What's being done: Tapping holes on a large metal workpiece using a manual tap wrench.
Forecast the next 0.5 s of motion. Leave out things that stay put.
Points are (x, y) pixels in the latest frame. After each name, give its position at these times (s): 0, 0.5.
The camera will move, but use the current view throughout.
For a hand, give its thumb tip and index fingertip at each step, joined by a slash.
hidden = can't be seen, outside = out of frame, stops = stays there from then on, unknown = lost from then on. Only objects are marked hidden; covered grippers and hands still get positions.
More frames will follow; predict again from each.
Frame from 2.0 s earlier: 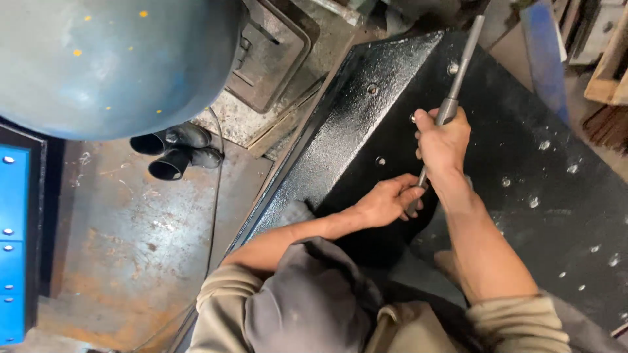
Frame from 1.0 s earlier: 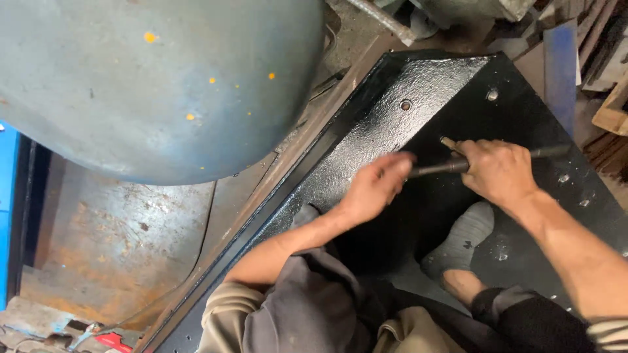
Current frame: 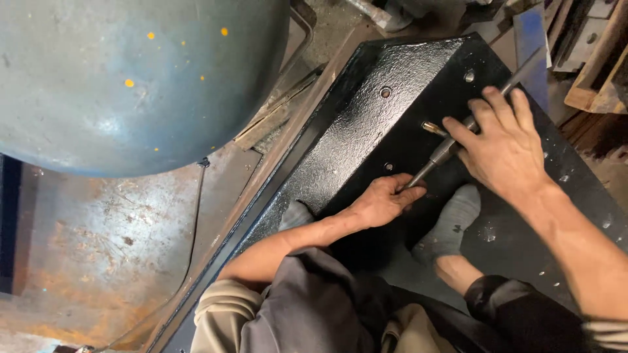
left hand: (422, 193)/(423, 191) (385, 134)/(386, 129)
right hand: (468, 152)/(449, 116) (444, 143)/(449, 131)

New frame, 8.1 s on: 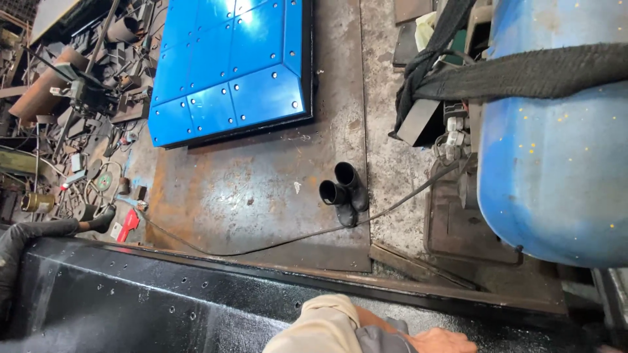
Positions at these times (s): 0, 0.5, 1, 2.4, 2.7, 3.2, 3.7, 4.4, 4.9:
steel tap wrench with tap: hidden hidden hidden outside outside outside outside outside (584, 352)
left hand: outside outside/(470, 352) outside outside outside outside outside stops

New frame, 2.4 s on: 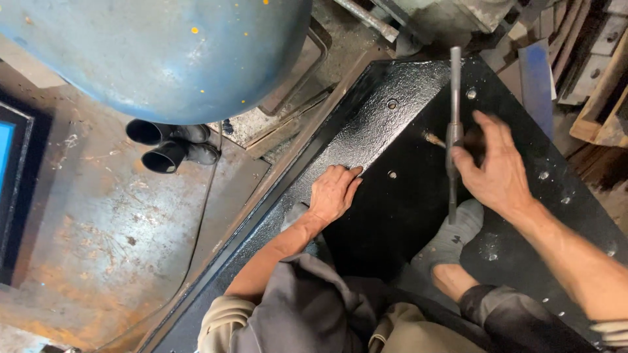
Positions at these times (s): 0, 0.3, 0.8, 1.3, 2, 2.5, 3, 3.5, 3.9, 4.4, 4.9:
steel tap wrench with tap: (454, 139) (458, 148) (456, 137) (459, 136) (473, 139) (389, 95) (382, 87) (383, 82) (384, 92) (397, 66) (389, 94)
left hand: (360, 180)/(360, 170) (360, 181)/(360, 170) (361, 180)/(361, 169) (360, 179)/(359, 168) (359, 180)/(358, 170) (356, 179)/(357, 168) (356, 179)/(356, 167) (356, 99)/(346, 91) (392, 74)/(373, 79) (391, 89)/(383, 67) (392, 108)/(403, 86)
right hand: (456, 155)/(465, 118) (462, 161)/(437, 139) (448, 154)/(481, 121) (451, 149)/(474, 116) (476, 155)/(453, 146) (399, 106)/(399, 94) (387, 101)/(388, 87) (383, 96)/(395, 79) (376, 103)/(378, 93) (406, 74)/(402, 43) (414, 103)/(421, 90)

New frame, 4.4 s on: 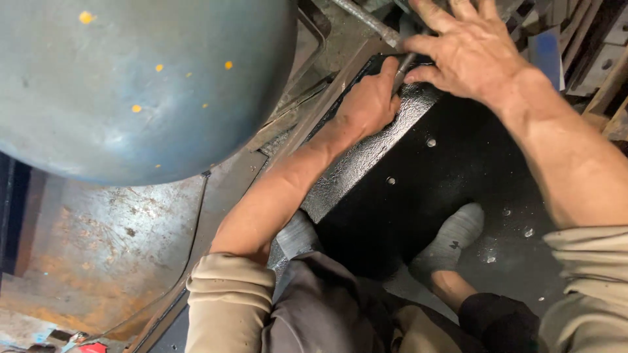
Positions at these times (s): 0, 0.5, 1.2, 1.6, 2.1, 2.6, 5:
steel tap wrench with tap: (400, 74) (391, 105) (393, 106) (373, 100) (400, 93) (389, 101) (396, 82)
left hand: (393, 97)/(386, 72) (394, 118)/(406, 96) (389, 85)/(351, 78) (389, 94)/(368, 74) (397, 106)/(417, 72) (365, 98)/(352, 60) (393, 98)/(393, 48)
right hand: (410, 85)/(406, 50) (417, 117)/(425, 100) (405, 130)/(417, 126) (438, 103)/(446, 82) (433, 75)/(450, 67) (426, 125)/(443, 131) (417, 32)/(422, 14)

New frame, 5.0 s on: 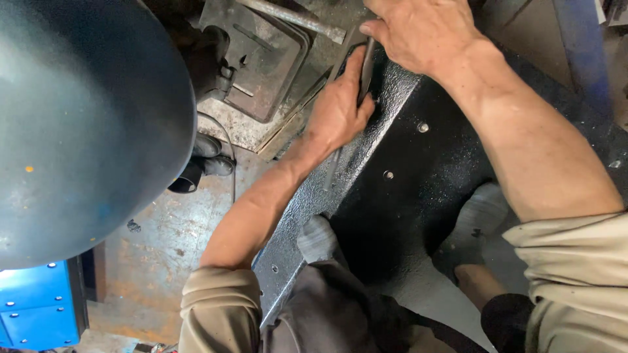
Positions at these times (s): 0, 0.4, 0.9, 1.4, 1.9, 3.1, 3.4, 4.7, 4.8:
steel tap wrench with tap: (362, 78) (355, 102) (357, 94) (354, 98) (353, 100) (368, 90) (356, 104) stops
left hand: (366, 94)/(353, 43) (369, 103)/(399, 70) (367, 59)/(340, 55) (396, 203)/(405, 139) (297, 121)/(290, 116) (411, 1)/outside (462, 187)/(437, 157) (287, 155)/(297, 149) (273, 105)/(292, 106)
right hand: (368, 23)/(371, 1) (414, 92)/(449, 89) (373, 155)/(384, 162) (391, 106)/(387, 85) (427, 71)/(454, 83) (427, 133)/(468, 74) (442, 142)/(471, 76) (428, 133)/(468, 73) (427, 132)/(469, 75)

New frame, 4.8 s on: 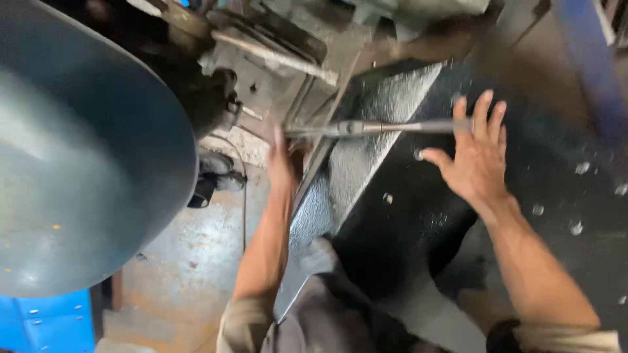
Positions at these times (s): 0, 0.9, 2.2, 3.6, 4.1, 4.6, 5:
left hand: (275, 129)/(294, 129) (295, 139)/(284, 112) (345, 108)/(337, 121) (389, 139)/(373, 105) (376, 162)/(363, 113) (373, 108)/(355, 69) (331, 129)/(334, 101)

